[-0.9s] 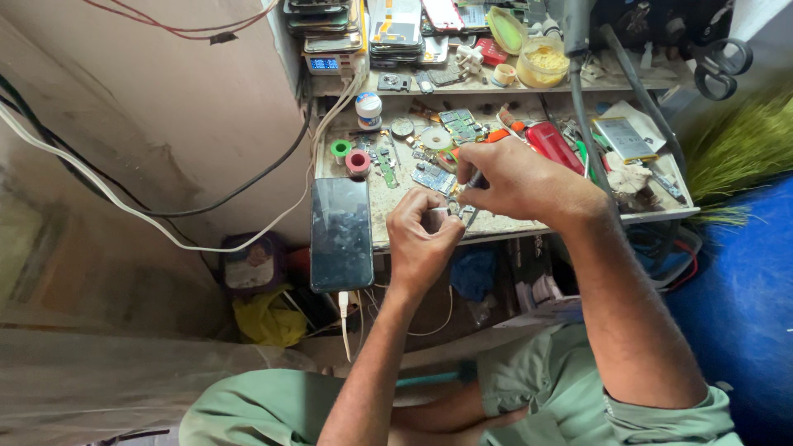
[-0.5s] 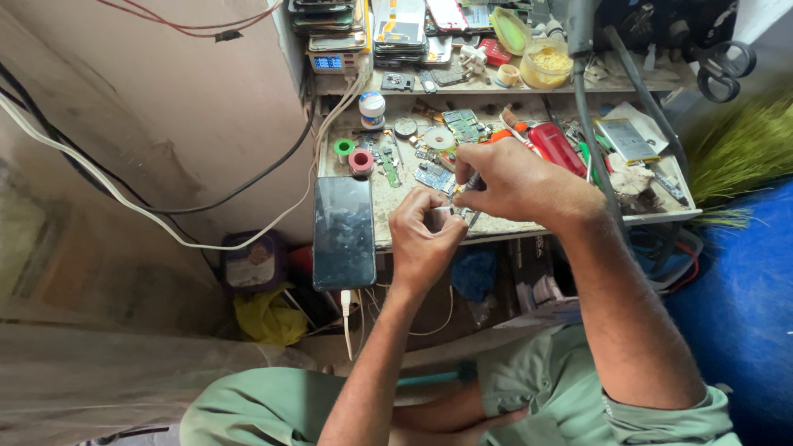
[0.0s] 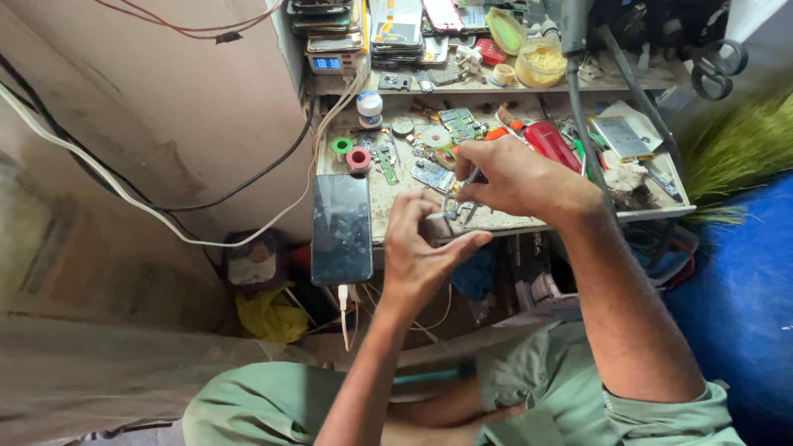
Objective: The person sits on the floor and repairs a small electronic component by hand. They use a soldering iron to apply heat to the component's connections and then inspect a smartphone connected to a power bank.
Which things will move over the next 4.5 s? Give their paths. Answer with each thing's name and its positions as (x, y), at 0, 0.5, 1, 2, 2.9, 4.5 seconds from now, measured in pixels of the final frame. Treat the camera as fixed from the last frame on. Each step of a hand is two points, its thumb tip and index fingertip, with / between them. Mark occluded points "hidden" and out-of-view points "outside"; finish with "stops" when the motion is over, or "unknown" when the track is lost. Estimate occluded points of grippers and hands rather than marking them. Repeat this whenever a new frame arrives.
silver pen-shaped repair tool: (470, 180) (501, 171) (504, 181) stops
small rectangular metal component: (436, 217) (418, 317) (419, 303) (436, 301) (434, 294) (440, 225)
left hand: (484, 238)/(438, 217) (446, 323)/(429, 313) (439, 315)/(429, 303) (426, 304)/(447, 318) (428, 304)/(419, 296) (431, 431)/(419, 421)
right hand: (461, 196)/(464, 178) (489, 178)/(506, 165) (500, 186)/(518, 183) (444, 302)/(438, 292) (444, 307)/(443, 292) (459, 243)/(452, 230)

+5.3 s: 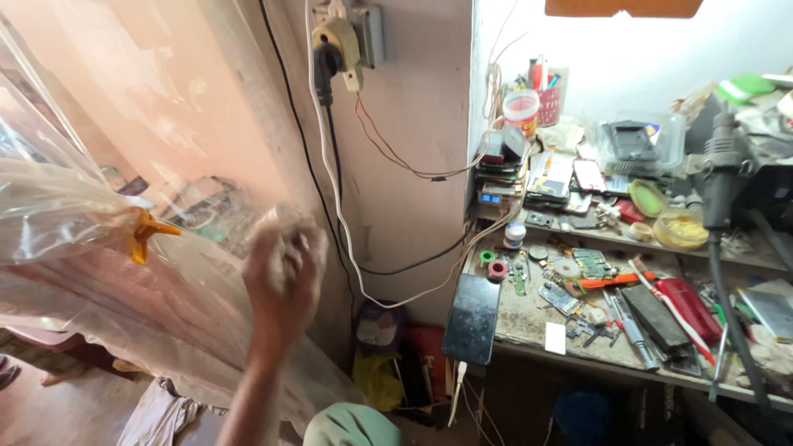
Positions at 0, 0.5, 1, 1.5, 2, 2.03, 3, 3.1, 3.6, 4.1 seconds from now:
black smartphone: (472, 318) (472, 318) (472, 303) (471, 357) (470, 359) (467, 358) (463, 362) (464, 363) (464, 369) (461, 369)
white charging cable: (460, 378) (460, 378) (460, 378) (454, 424) (458, 425) (457, 425) (460, 429) (460, 430) (462, 435) (462, 438)
left hand: (315, 240)/(310, 231) (436, 265)/(416, 258) (458, 323)/(453, 336) (445, 371)/(456, 369) (441, 369)/(453, 355) (438, 367)/(453, 353) (431, 356)/(458, 351) stops

